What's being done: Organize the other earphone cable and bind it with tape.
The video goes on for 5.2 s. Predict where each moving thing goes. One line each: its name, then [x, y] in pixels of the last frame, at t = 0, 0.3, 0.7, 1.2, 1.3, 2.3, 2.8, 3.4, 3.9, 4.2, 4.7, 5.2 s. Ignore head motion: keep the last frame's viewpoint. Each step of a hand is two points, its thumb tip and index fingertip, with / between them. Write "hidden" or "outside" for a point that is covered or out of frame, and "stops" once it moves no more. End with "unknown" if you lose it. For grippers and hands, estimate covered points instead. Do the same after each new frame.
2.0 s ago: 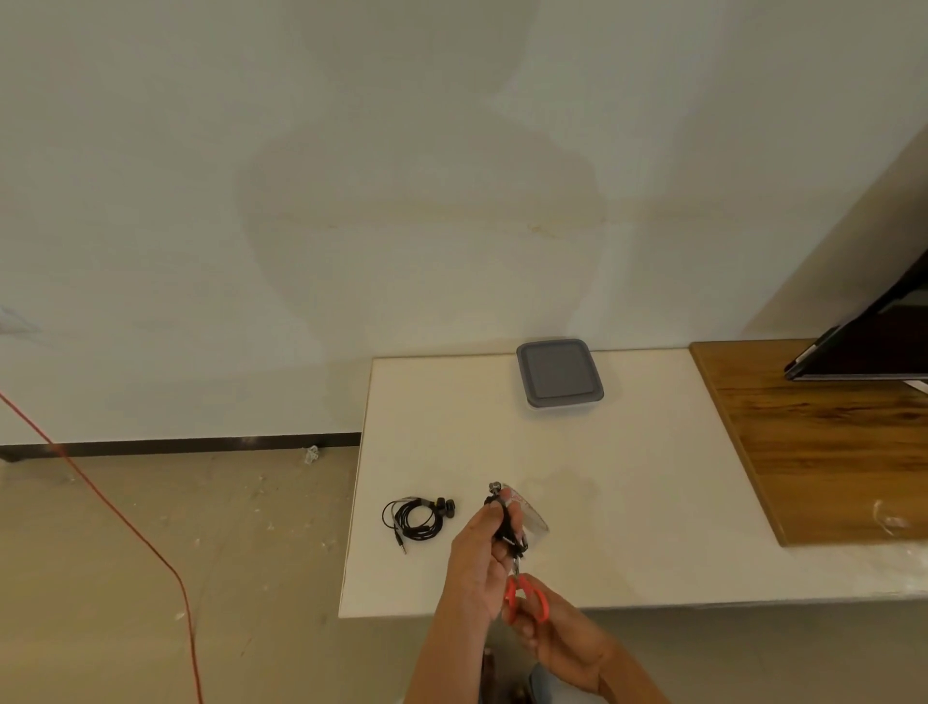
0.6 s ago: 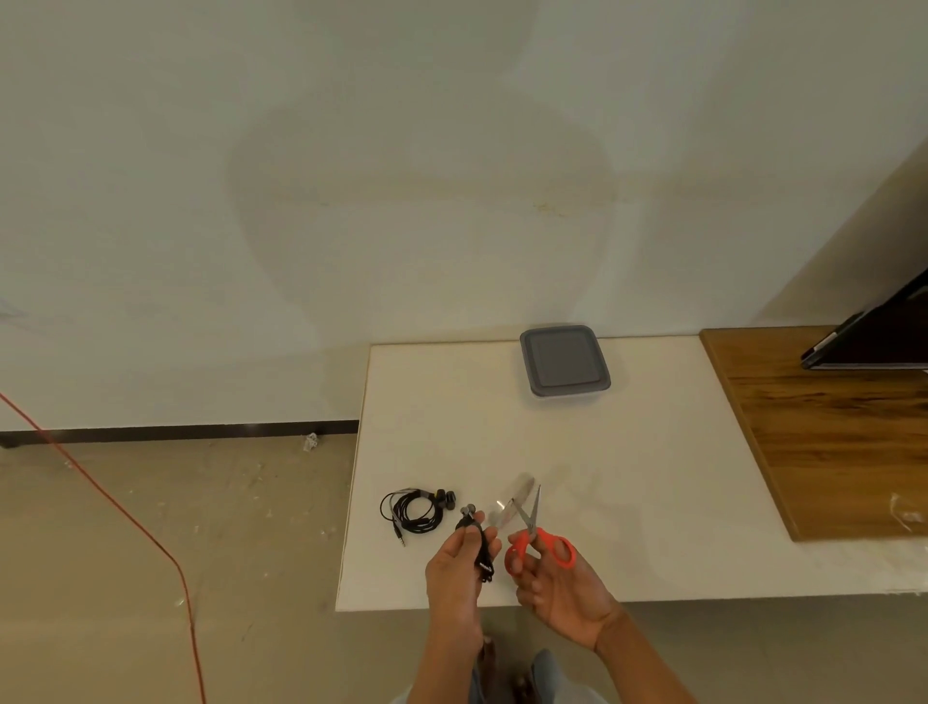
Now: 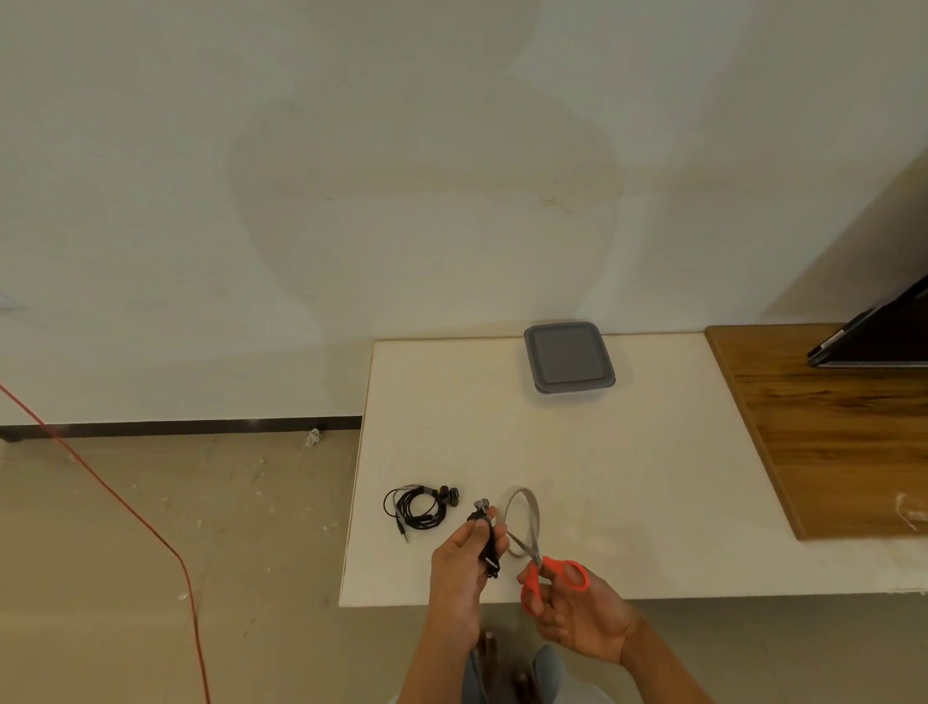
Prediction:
black earphones with silver earbuds: [487, 540] [498, 535] [515, 521] [499, 509] [497, 510] [487, 515] [497, 505] [485, 499] [495, 514] [500, 578] outside outside
red-handled scissors: [544, 569] [553, 578] [547, 580] [541, 556] [543, 560] [524, 541] [528, 537] [567, 517] [576, 550] [583, 572] stops
roll of clear tape: [522, 520] [524, 531] [532, 526] [543, 519] [529, 511] [519, 491] [525, 476] stops
left hand: [488, 526]/[503, 516] [500, 522]/[516, 513] [518, 514]/[535, 510] [505, 514]/[524, 517] [501, 515]/[519, 516] [488, 517]/[507, 518] [496, 502]/[514, 492] [486, 487]/[501, 476] [501, 501]/[538, 509] [517, 566]/[554, 556] outside outside
right hand: [543, 565]/[517, 586] [557, 572]/[520, 589] [549, 569]/[508, 588] [544, 550]/[503, 550] [543, 554]/[503, 557] [525, 550]/[494, 546] [517, 556]/[508, 537] [582, 526]/[578, 533] [510, 495]/[512, 495] [535, 536]/[523, 550] [551, 698]/[529, 685] [550, 684]/[553, 669]

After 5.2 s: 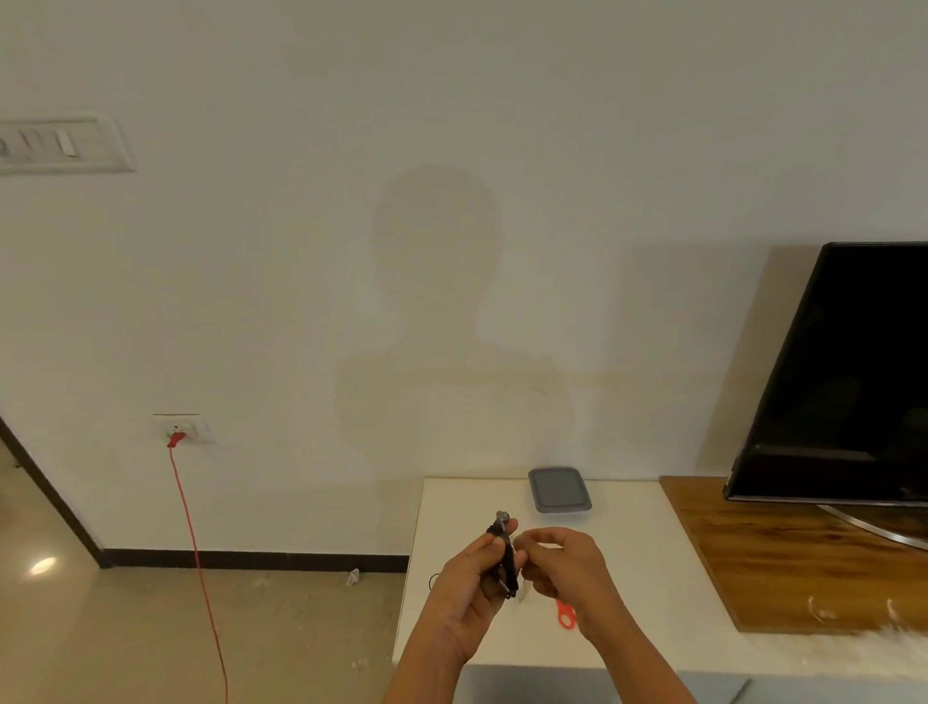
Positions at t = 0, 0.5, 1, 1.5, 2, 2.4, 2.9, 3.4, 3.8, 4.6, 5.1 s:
black earphones with silver earbuds: [505, 554] [498, 552] [507, 566] [515, 590] [500, 601] [500, 610] [515, 612] [531, 613] [526, 600] [528, 608] [520, 613]
left hand: [503, 547]/[518, 531] [502, 545]/[512, 530] [515, 562]/[527, 560] [520, 587]/[527, 581] [520, 597]/[509, 588] [524, 597]/[508, 611] [515, 578]/[513, 600] [539, 610]/[534, 602] [521, 598]/[526, 598] [519, 589]/[533, 599] [502, 576]/[503, 559]
right hand: [521, 540]/[523, 541] [513, 533]/[504, 537] [522, 548]/[521, 555] [520, 578]/[518, 581] [512, 598]/[506, 599] [511, 606]/[506, 605] [530, 601]/[518, 613] [538, 596]/[524, 608] [536, 580]/[525, 591] [519, 587]/[517, 597] [525, 589]/[506, 598]

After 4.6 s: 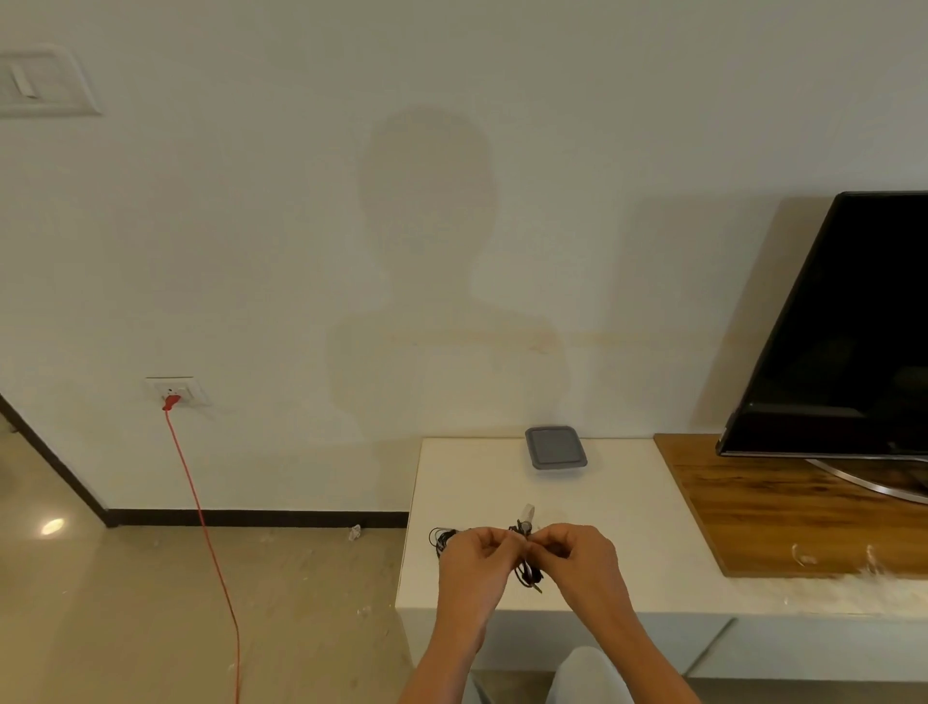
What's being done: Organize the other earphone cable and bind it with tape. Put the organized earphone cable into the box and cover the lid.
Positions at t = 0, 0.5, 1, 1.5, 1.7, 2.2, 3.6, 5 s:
black earphones with silver earbuds: [526, 557] [519, 562] [516, 564] [510, 585] [512, 581] [480, 576] [449, 525] [449, 519]
gray square lid: [555, 447] [555, 447] [555, 447] [555, 447] [555, 447] [555, 447] [555, 447] [536, 436]
clear plastic box: [557, 462] [557, 462] [557, 462] [557, 462] [557, 462] [557, 462] [557, 462] [516, 461]
left hand: [518, 540]/[532, 549] [502, 527]/[502, 512] [485, 528]/[486, 515] [507, 541]/[478, 536] [503, 544]/[478, 537] [469, 565]/[477, 568] [433, 533]/[425, 529] [494, 485]/[498, 491]
right hand: [518, 538]/[516, 547] [524, 539]/[505, 549] [511, 543]/[507, 544] [509, 550]/[500, 565] [504, 554]/[499, 558] [490, 570]/[481, 559] [471, 520]/[463, 517] [548, 454]/[546, 453]

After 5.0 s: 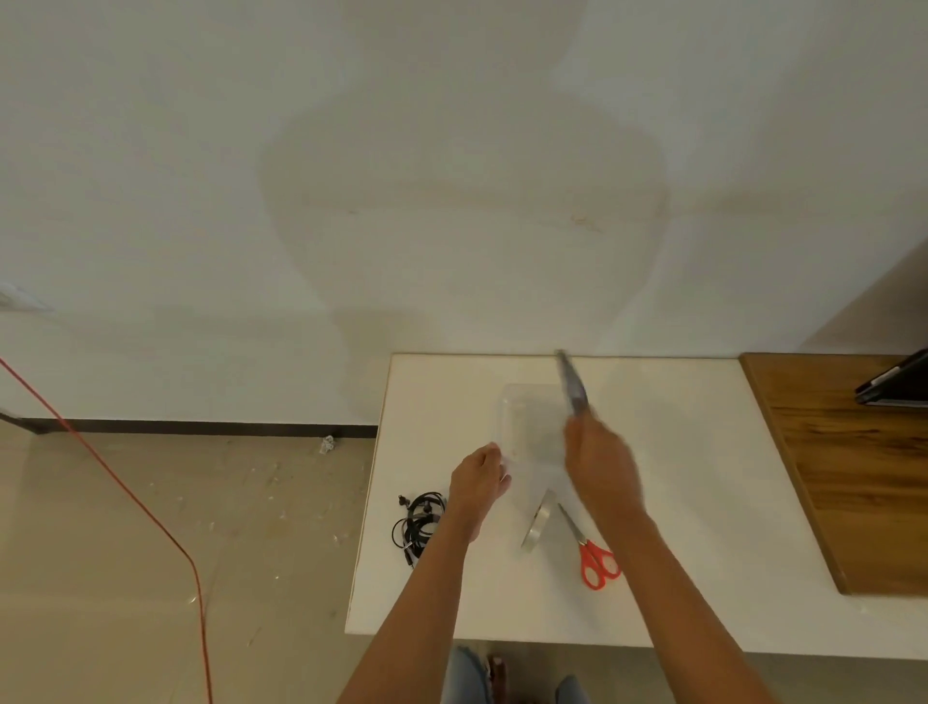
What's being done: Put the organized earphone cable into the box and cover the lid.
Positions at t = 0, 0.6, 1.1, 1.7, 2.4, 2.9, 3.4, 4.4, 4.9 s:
black earphones with silver earbuds: [423, 512] [426, 519] [466, 463] [520, 426] [528, 432] [528, 432] [528, 432] hidden hidden
black coiled earphones: [415, 536] [415, 536] [415, 536] [442, 538] [533, 411] [549, 427] [549, 427] hidden hidden
gray square lid: [573, 385] [637, 460] [636, 462] [636, 462] [636, 462] [636, 462] [591, 402] [539, 434] [535, 427]
clear plastic box: [535, 425] [537, 427] [537, 427] [537, 427] [537, 427] [537, 427] [541, 432] [539, 446] [535, 438]
left hand: [497, 454]/[503, 468] [428, 517]/[397, 510] [439, 453]/[437, 447] [426, 540]/[409, 536] [504, 416]/[500, 400] [508, 452]/[490, 423] [509, 463]/[493, 430] [499, 402]/[489, 425] [489, 395]/[497, 425]
right hand: [592, 420]/[586, 410] [616, 475]/[624, 467] [475, 464]/[474, 458] [523, 430]/[522, 432] [555, 417]/[548, 406] [638, 447]/[685, 452] [580, 430]/[586, 418] [579, 423]/[577, 434] [573, 402]/[563, 437]

